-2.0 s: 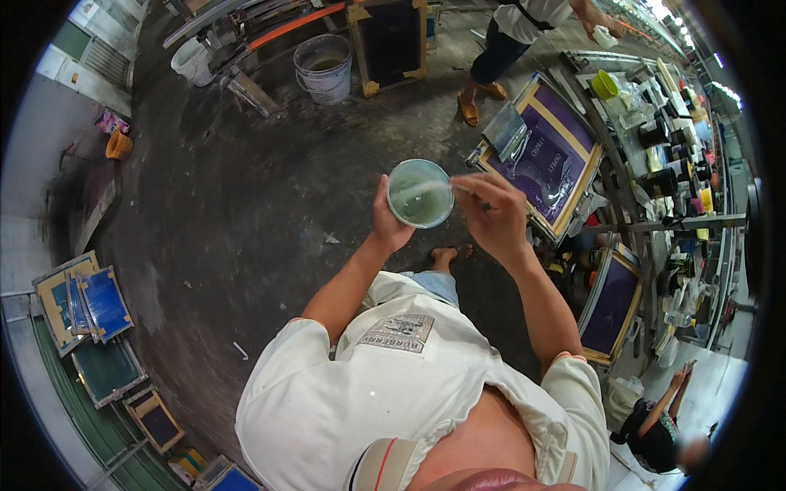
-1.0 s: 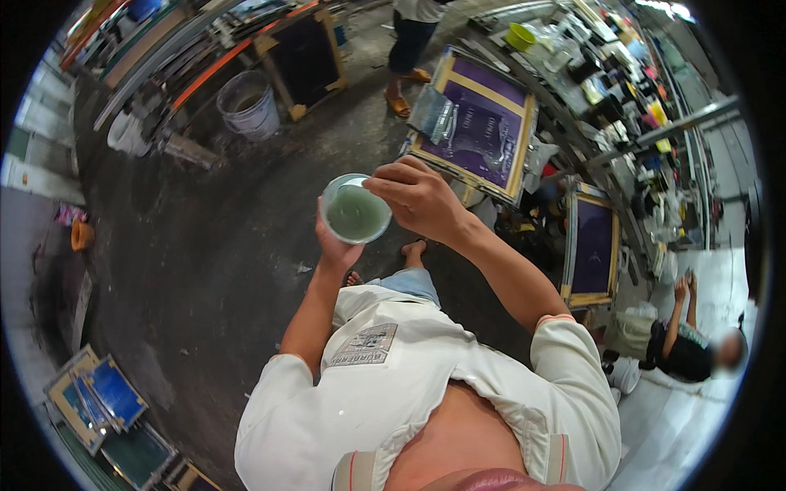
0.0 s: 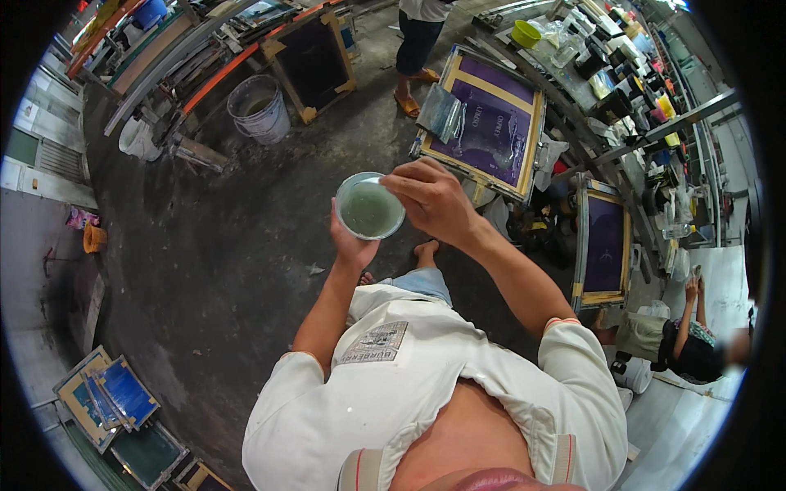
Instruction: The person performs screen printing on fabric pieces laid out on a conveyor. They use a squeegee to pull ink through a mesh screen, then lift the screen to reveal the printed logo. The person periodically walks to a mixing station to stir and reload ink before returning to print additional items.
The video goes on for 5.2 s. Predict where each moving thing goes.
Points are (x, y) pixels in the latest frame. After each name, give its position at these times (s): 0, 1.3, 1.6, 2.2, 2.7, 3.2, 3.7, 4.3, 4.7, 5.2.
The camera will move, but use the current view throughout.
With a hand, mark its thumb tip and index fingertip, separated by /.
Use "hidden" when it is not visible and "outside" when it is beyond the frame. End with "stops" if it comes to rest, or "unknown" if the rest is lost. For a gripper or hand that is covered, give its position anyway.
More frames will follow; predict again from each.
clear plastic ink cup: (370, 206) (378, 205) (374, 201) (378, 205) (378, 202) (382, 201) (396, 207) (450, 155) (479, 118) (484, 98)
white stirring spatula: (375, 180) (379, 180) (371, 181) (372, 210) (387, 182) (402, 213) (394, 184) (469, 137) (506, 78) (513, 79)
left hand: (332, 199)/(362, 186) (337, 197)/(370, 182) (334, 197)/(368, 181) (337, 198)/(370, 182) (338, 198)/(372, 182) (343, 197)/(375, 182) (359, 195)/(392, 184) (423, 137)/(446, 134) (455, 100)/(478, 101) (465, 81)/(481, 85)
right hand: (397, 193)/(386, 184) (407, 189)/(395, 179) (398, 194)/(381, 184) (402, 209)/(386, 200) (412, 198)/(399, 187) (424, 217)/(414, 205) (421, 204)/(409, 190) (489, 145)/(485, 135) (521, 97)/(518, 88) (526, 88)/(523, 81)

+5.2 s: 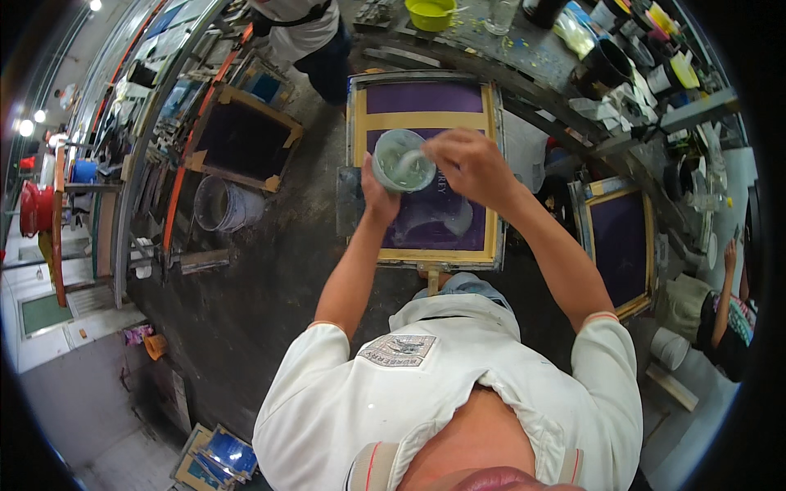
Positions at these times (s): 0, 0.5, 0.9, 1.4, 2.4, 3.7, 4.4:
clear plastic ink cup: (403, 162) (402, 142) (409, 138) (406, 133) (390, 143) (344, 250) (391, 225)
white stirring spatula: (411, 156) (451, 131) (460, 130) (453, 116) (422, 126) (466, 208) (436, 208)
left hand: (368, 155)/(393, 143) (377, 126)/(389, 122) (387, 118)/(397, 113) (383, 113)/(396, 108) (349, 144)/(371, 126) (314, 255)/(332, 233) (355, 224)/(370, 206)
right hand: (439, 158)/(430, 150) (477, 137)/(475, 128) (478, 137)/(477, 129) (469, 123)/(465, 115) (452, 144)/(444, 131) (471, 178)/(471, 171) (462, 195)/(457, 187)

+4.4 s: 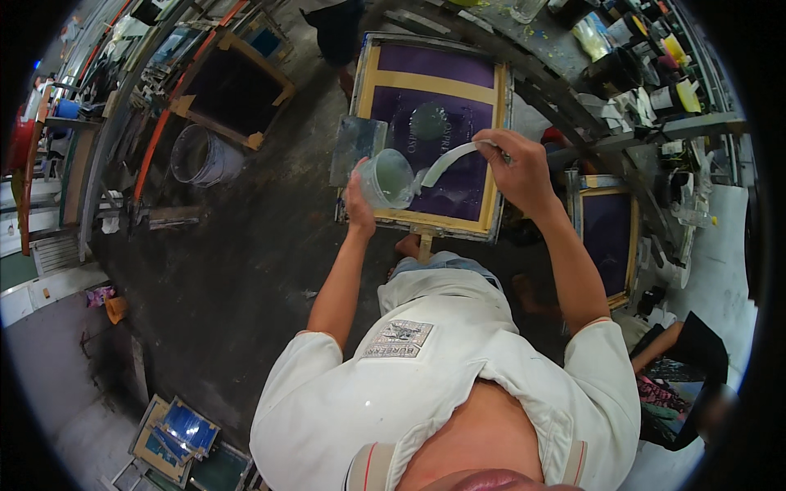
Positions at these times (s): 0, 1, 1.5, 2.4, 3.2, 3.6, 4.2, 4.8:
clear plastic ink cup: (387, 180) (313, 269) (307, 294) (309, 312) (303, 239) (327, 226) (321, 207) (340, 204)
white stirring spatula: (451, 156) (325, 289) (320, 314) (331, 321) (326, 247) (348, 235) (338, 225) (348, 227)
blue-gray squeegee: (357, 150) (357, 150) (385, 170) (412, 184) (417, 204) (424, 201) (426, 202) (447, 160)
left hand: (350, 173)/(367, 159) (298, 267)/(321, 243) (299, 291)/(319, 266) (294, 296)/(316, 274) (286, 233)/(316, 212) (301, 228)/(329, 208) (303, 201)/(339, 184) (315, 194)/(350, 184)
right hand: (480, 146)/(475, 138) (357, 152)/(333, 157) (398, 159)/(381, 165) (441, 186)/(423, 175) (426, 201)/(414, 181) (432, 197)/(423, 180) (435, 201)/(426, 182) (468, 166)/(464, 144)

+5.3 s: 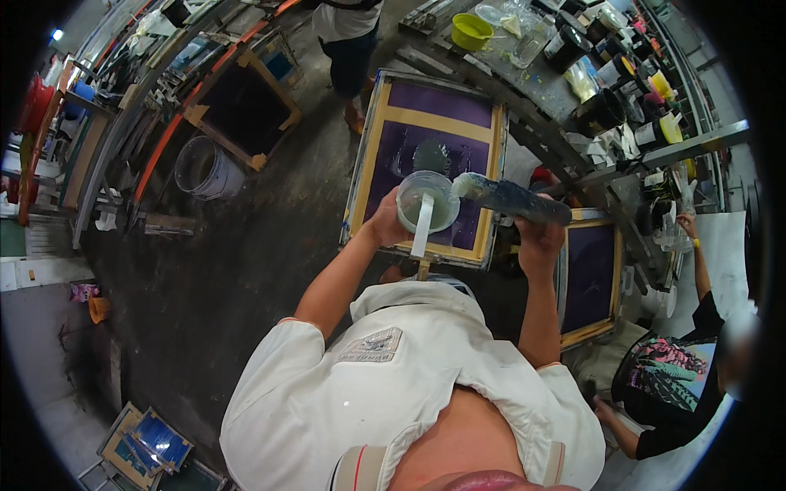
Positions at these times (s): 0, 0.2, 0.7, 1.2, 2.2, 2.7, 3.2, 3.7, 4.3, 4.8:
clear plastic ink cup: (427, 204) (441, 194) (430, 186) (411, 197) (456, 133) (547, 88) (559, 81) hidden hidden hidden
white stirring spatula: (424, 225) (437, 219) (430, 215) (408, 226) (455, 158) (562, 98) (567, 73) hidden hidden hidden
blue-gray squeegee: (512, 199) (526, 200) (510, 200) (520, 170) (451, 220) (434, 235) (418, 212) (365, 200) (177, 369) (137, 409)
purple Osprey printing screen: (426, 166) (426, 166) (426, 166) (426, 166) (426, 166) (426, 166) (426, 166) (420, 170) (170, 303) (102, 361)
left hand: (403, 182)/(433, 189) (415, 171)/(452, 178) (399, 160)/(443, 169) (382, 172)/(423, 175) (402, 123)/(436, 130) (512, 83)/(521, 99) (411, 231)/(403, 214) (353, 201)/(346, 204) (170, 379)/(177, 373) (138, 420)/(145, 415)
right hand: (514, 218)/(530, 198) (523, 219)/(543, 198) (524, 210)/(535, 197) (525, 192)/(538, 177) (476, 235)/(468, 220) (443, 249)/(436, 228) (434, 222)/(436, 203) (496, 209)/(493, 212) (224, 270)/(235, 256) (99, 319)/(103, 302)

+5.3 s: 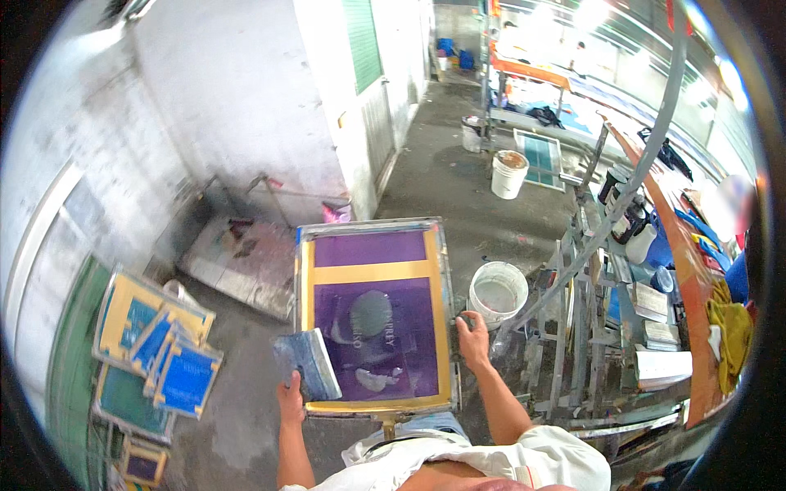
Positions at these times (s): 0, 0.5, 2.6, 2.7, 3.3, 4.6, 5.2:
blue-gray squeegee: (307, 365) (376, 203) (440, 56) (442, 54) (514, 64) (603, 99) (629, 112)
purple Osprey printing screen: (373, 319) (429, 183) (465, 57) (466, 56) (527, 71) (614, 109) (640, 123)
left hand: (297, 373)/(297, 372) (368, 201)/(367, 208) (439, 54)/(440, 58) (439, 52)/(440, 56) (511, 60)/(512, 64) (601, 95)/(602, 100) (628, 109)/(628, 113)
right hand: (460, 320)/(466, 315) (483, 202)/(488, 204) (483, 68)/(484, 69) (483, 67)/(484, 67) (530, 81)/(532, 83) (621, 118)/(623, 121) (648, 133)/(650, 135)

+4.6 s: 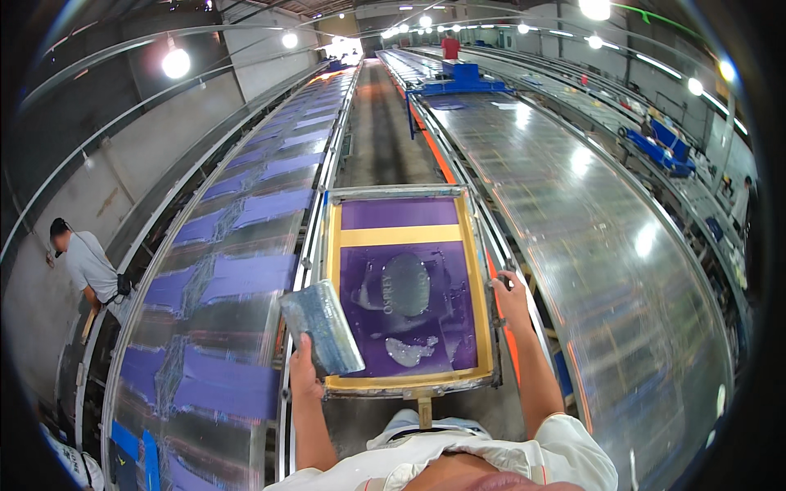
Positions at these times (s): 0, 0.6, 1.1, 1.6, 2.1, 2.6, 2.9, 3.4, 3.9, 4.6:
blue-gray squeegee: (322, 328) (321, 189) (326, 138) (330, 111) (350, 97) (348, 97) (344, 99) (353, 91) (385, 86) (417, 100)
purple Osprey printing screen: (408, 288) (374, 170) (365, 127) (364, 105) (378, 98) (379, 93) (373, 93) (378, 85) (407, 83) (430, 109)
left hand: (300, 333)/(317, 333) (311, 188)/(318, 195) (319, 136)/(323, 144) (326, 109)/(327, 116) (344, 94)/(346, 101) (343, 93)/(346, 100) (340, 97)/(342, 101) (347, 90)/(353, 93) (380, 85)/(386, 88) (416, 98)/(415, 104)
right hand: (492, 280)/(496, 273) (429, 165)/(433, 163) (403, 122)/(409, 124) (394, 101)/(402, 104) (413, 102)/(412, 105) (405, 94)/(406, 96) (400, 94)/(401, 95) (406, 84)/(409, 85) (430, 88)/(435, 90) (427, 120)/(430, 125)

